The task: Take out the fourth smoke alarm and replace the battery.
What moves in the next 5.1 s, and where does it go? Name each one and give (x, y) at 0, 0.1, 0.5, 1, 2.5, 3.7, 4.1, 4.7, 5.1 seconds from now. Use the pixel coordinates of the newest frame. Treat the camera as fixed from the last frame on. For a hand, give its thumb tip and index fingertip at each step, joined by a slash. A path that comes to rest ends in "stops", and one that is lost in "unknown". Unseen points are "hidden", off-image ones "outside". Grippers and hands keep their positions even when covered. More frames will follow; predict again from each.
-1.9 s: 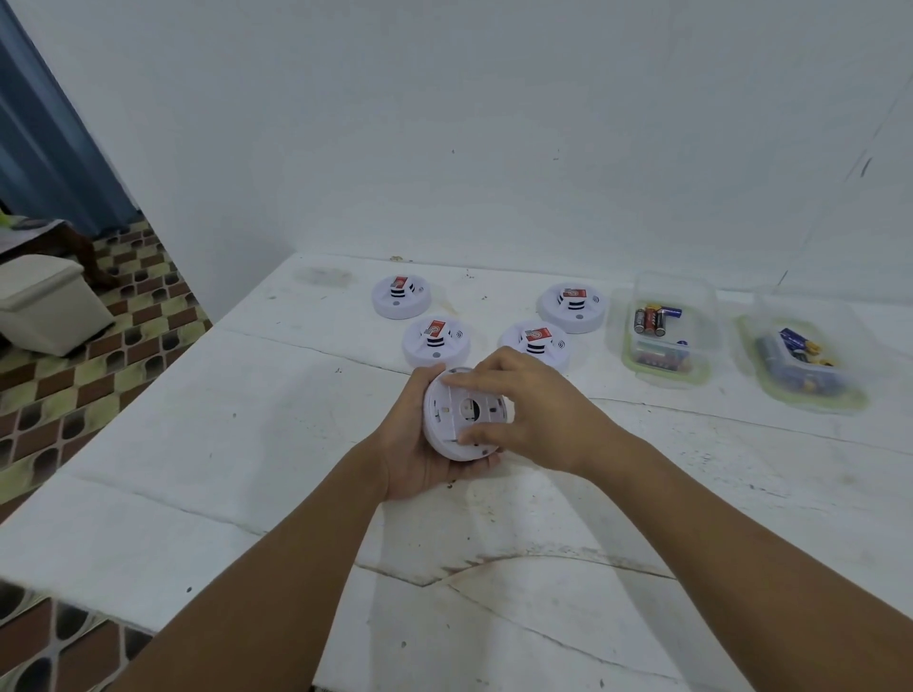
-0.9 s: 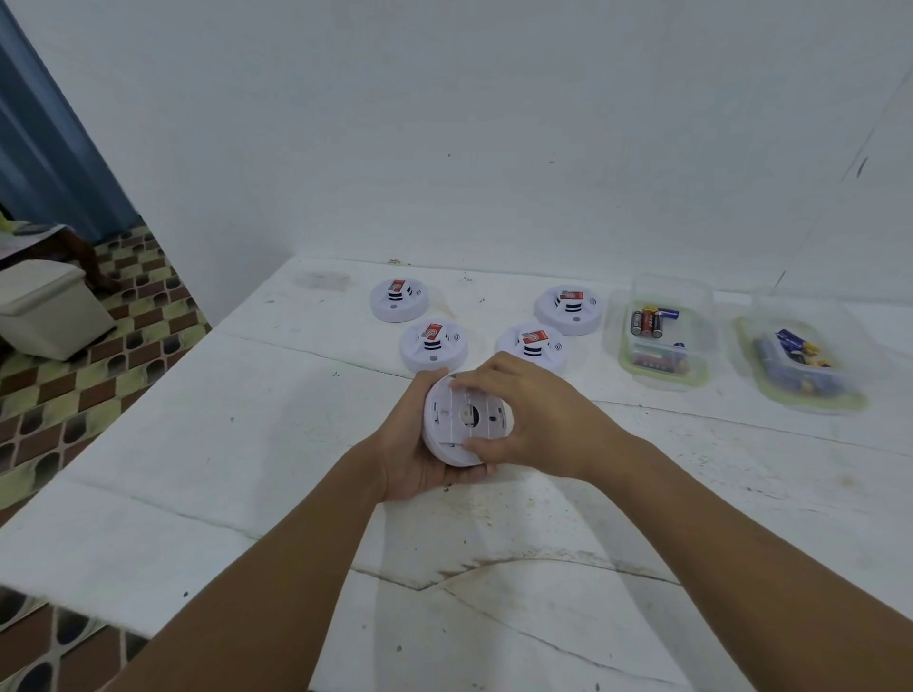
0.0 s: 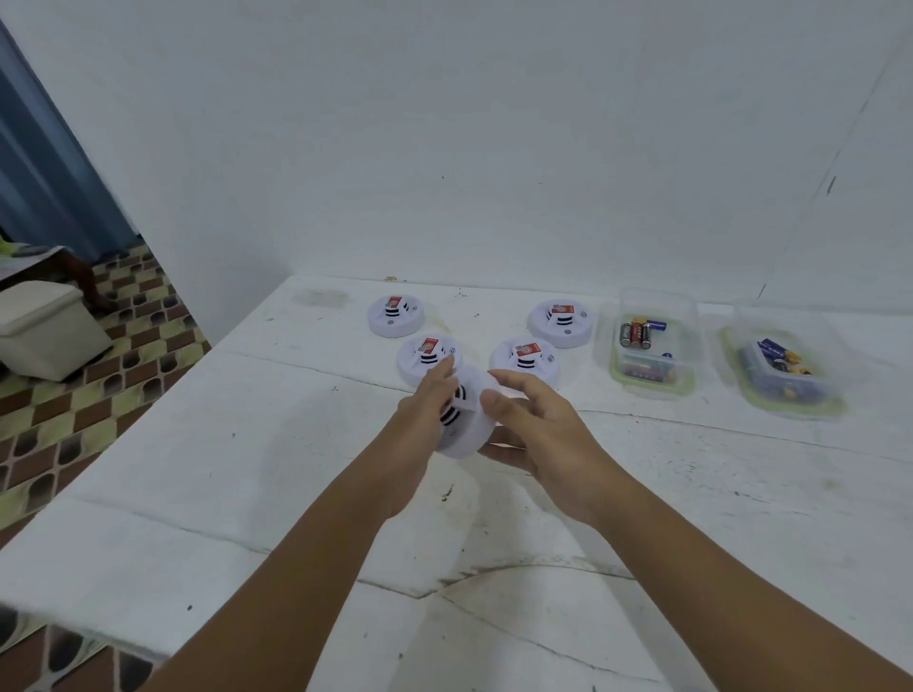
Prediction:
white round smoke alarm: (464, 411) (471, 414) (506, 422) (500, 419) (506, 430) stops
left hand: (457, 363)/(469, 364) (463, 378)/(463, 356) (475, 417)/(475, 413) (474, 408)/(490, 406) (478, 418)/(491, 406) stops
right hand: (486, 391)/(484, 375) (494, 404)/(490, 382) (537, 405)/(527, 395) (513, 459)/(519, 406) (506, 467)/(513, 404) (539, 429)/(510, 407) stops

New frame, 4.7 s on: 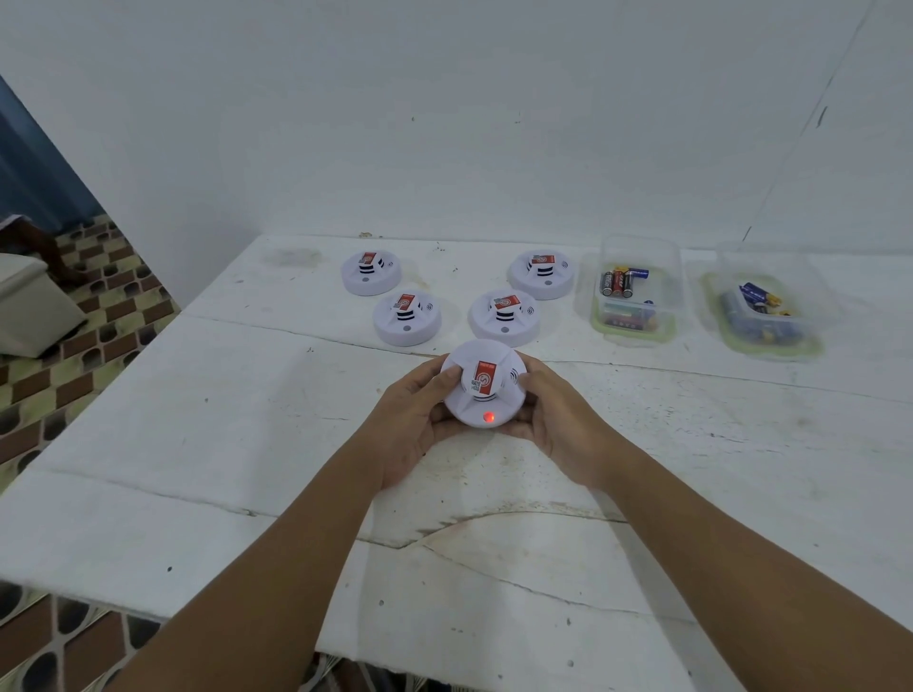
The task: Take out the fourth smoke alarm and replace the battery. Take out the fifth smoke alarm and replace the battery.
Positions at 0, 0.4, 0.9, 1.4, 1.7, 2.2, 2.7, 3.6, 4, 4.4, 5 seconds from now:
white round smoke alarm: (484, 382) (486, 383) (487, 385) (477, 382) (462, 353) (450, 252) (452, 278) stops
white round smoke alarm: (541, 273) (541, 273) (541, 273) (541, 273) (541, 273) (541, 273) (541, 273) (549, 273) (513, 222) (499, 303) (534, 355)
white plastic mounting plate: hidden hidden hidden hidden hidden hidden hidden hidden hidden (511, 302) (551, 349)
left hand: (457, 369)/(473, 361) (458, 370)/(472, 362) (458, 369)/(471, 360) (449, 369)/(464, 366) (434, 328)/(448, 324) (370, 269)/(375, 277) (381, 294)/(373, 289) (559, 286)/(560, 257) (525, 202)/(524, 217) (500, 264)/(528, 280) (525, 290)/(560, 313)
right hand: (515, 381)/(485, 361) (514, 379)/(486, 361) (517, 383)/(487, 360) (497, 377)/(513, 340) (445, 400)/(477, 297) (440, 293)/(460, 221) (446, 297)/(464, 259) (591, 271)/(585, 250) (552, 232)/(550, 225) (504, 302)/(518, 268) (535, 377)/(554, 327)

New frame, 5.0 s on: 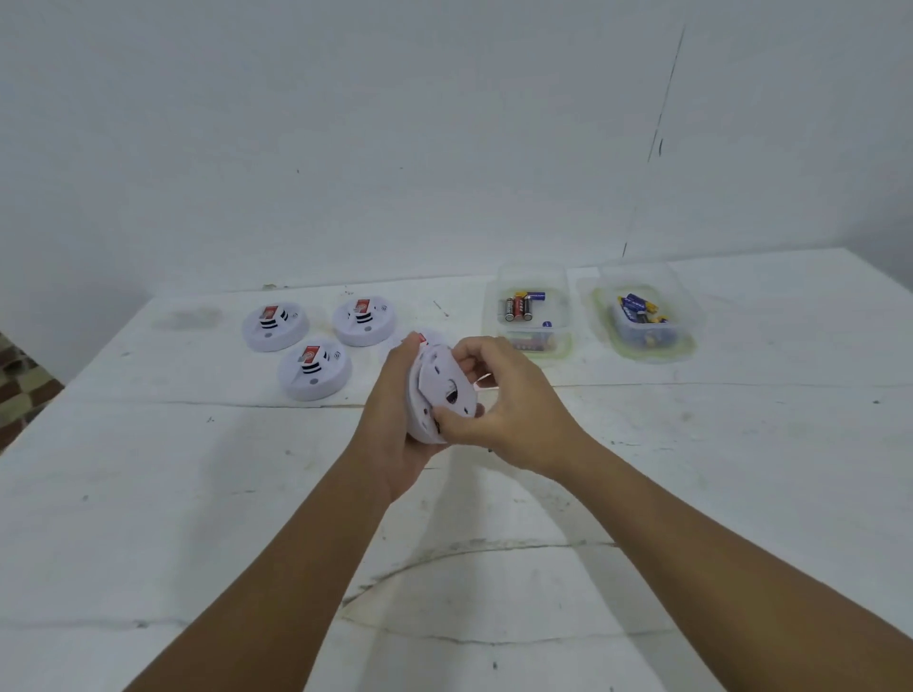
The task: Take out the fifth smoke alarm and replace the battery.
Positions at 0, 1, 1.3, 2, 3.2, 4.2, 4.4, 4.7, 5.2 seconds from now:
white round smoke alarm: (437, 394) (453, 402) (448, 399) (445, 400) (451, 401) (560, 309) (545, 306) (501, 298) (484, 293)
white plastic mounting plate: (448, 387) hidden hidden hidden hidden (508, 441) stops
black and red AA battery: hidden (460, 406) (460, 404) (457, 405) (493, 397) (654, 287) hidden hidden hidden
black and red AA battery: hidden (465, 417) (466, 414) (456, 418) (466, 418) (659, 294) hidden hidden hidden
left hand: (415, 333)/(457, 348) (432, 360)/(465, 376) (426, 359)/(464, 374) (417, 360)/(463, 371) (433, 360)/(471, 371) (546, 263)/(565, 279) (522, 262)/(552, 275) (474, 258)/(509, 269) (461, 253)/(489, 266)
right hand: (435, 417)/(448, 364) (459, 418)/(469, 401) (452, 418)/(458, 408) (461, 419)/(450, 403) (469, 396)/(482, 392) (648, 291)/(648, 290) (620, 295)/(636, 302) (592, 278)/(583, 267) (559, 298)/(542, 302)

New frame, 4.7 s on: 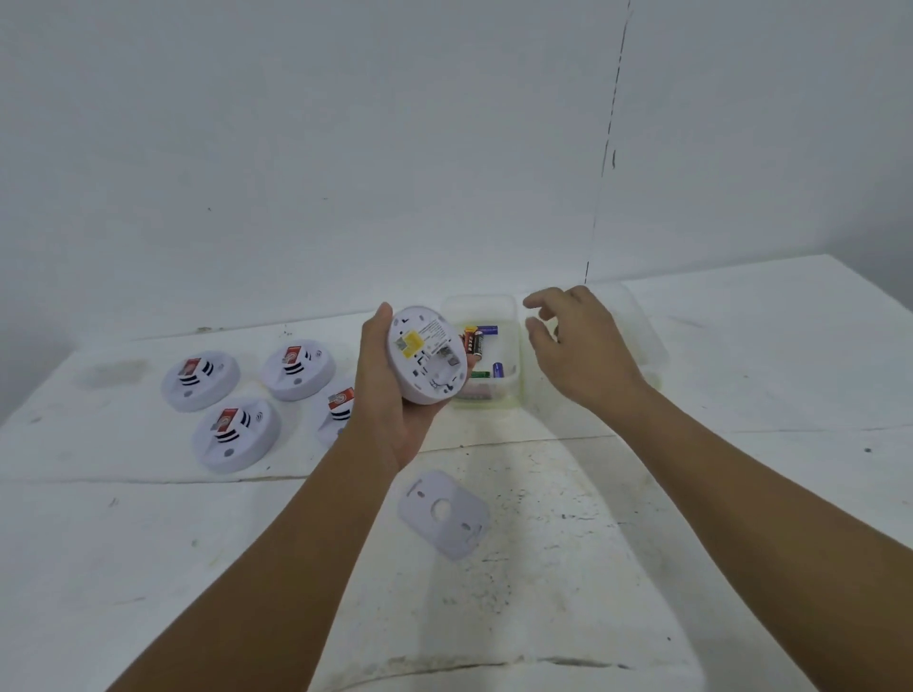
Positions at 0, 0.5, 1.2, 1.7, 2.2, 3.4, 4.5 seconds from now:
white round smoke alarm: (427, 354) (410, 345) (401, 349) (379, 416) (384, 456) stops
blue and yellow AA battery: (482, 330) (476, 319) (468, 305) (413, 366) (420, 449) (416, 462) (405, 466)
left hand: (391, 310)/(434, 319) (380, 302)/(416, 313) (368, 305)/(404, 313) (345, 371)/(403, 372) (352, 411)/(405, 414) (355, 413)/(411, 419) (356, 409)/(413, 417)
right hand: (534, 320)/(527, 306) (507, 336)/(491, 339) (477, 310)/(479, 297) (407, 365)/(415, 345) (421, 446)/(429, 435) (422, 455)/(434, 446) (404, 467)/(422, 462)

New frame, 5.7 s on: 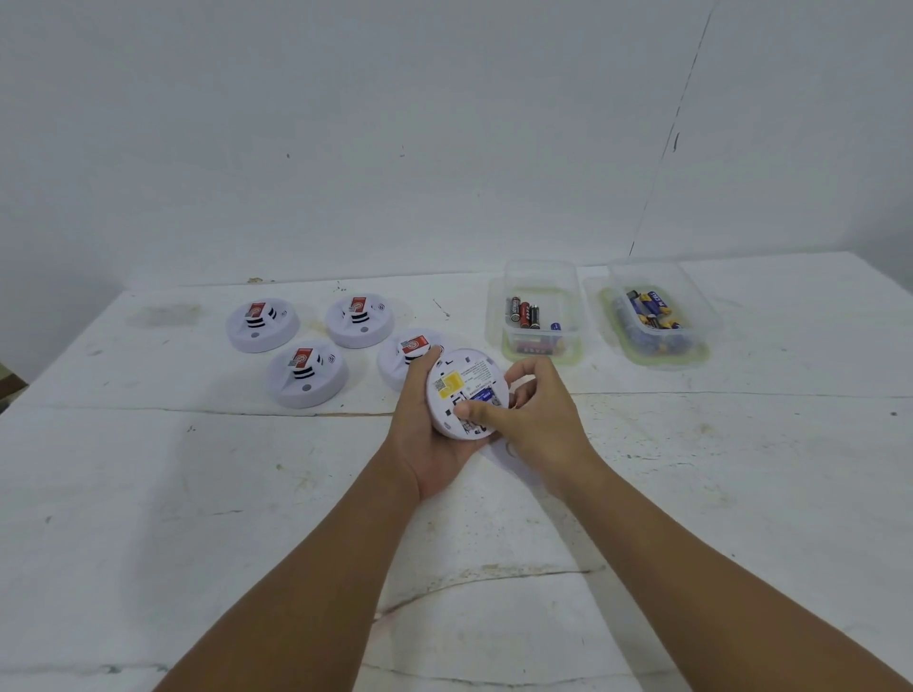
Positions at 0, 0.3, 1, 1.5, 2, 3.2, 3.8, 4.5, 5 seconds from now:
white round smoke alarm: (466, 392) (473, 395) (493, 312) (481, 326) (459, 405) stops
blue and yellow AA battery: (476, 401) (480, 405) (500, 322) (490, 335) (464, 416) stops
blue and yellow AA battery: (555, 327) (555, 327) (542, 283) (532, 251) (489, 392) (509, 413) (507, 413) (499, 424) (497, 427)
left hand: (444, 349)/(486, 360) (452, 346)/(491, 358) (472, 266)/(513, 280) (460, 279)/(499, 293) (430, 358)/(483, 369) (421, 369)/(476, 380) stops
right hand: (457, 409)/(504, 383) (513, 361)/(523, 372) (576, 316)/(577, 313) (537, 252)/(539, 244) (497, 379)/(508, 375) (521, 417)/(517, 389) (521, 418)/(516, 387) (512, 412)/(508, 415) (511, 415)/(506, 413)

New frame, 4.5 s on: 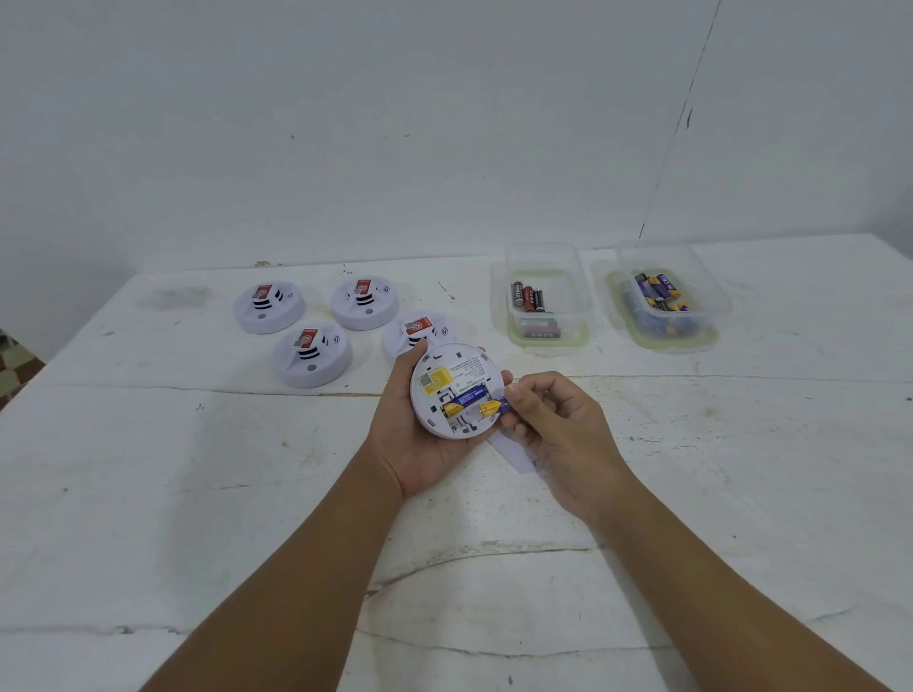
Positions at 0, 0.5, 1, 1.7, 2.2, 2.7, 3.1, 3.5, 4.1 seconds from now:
white round smoke alarm: (456, 391) (455, 391) (457, 389) (457, 390) (456, 391) (451, 391) (450, 392) (418, 391) (423, 390)
white plastic mounting plate: (514, 447) (514, 447) (514, 447) (514, 447) hidden hidden hidden (509, 424) (431, 386)
blue and yellow AA battery: (465, 398) (465, 399) (465, 398) (465, 399) (464, 400) (458, 399) (459, 400) (427, 401) hidden
blue and yellow AA battery: (499, 405) (498, 408) (508, 375) (481, 408) (480, 405) (463, 414) (467, 412) (435, 413) hidden
left hand: (427, 347)/(480, 361) (426, 350)/(481, 364) (430, 348)/(480, 362) (430, 347)/(481, 361) (428, 346)/(484, 361) (424, 347)/(473, 358) (424, 348)/(469, 357) (385, 347)/(434, 350) (391, 334)/(443, 342)
right hand: (511, 392)/(508, 395) (511, 395)/(506, 394) (515, 375)/(540, 343) (482, 414)/(468, 397) (470, 393)/(505, 388) (481, 401)/(482, 435) (506, 397)/(509, 378) (491, 442)/(521, 406) (407, 406)/(436, 344)

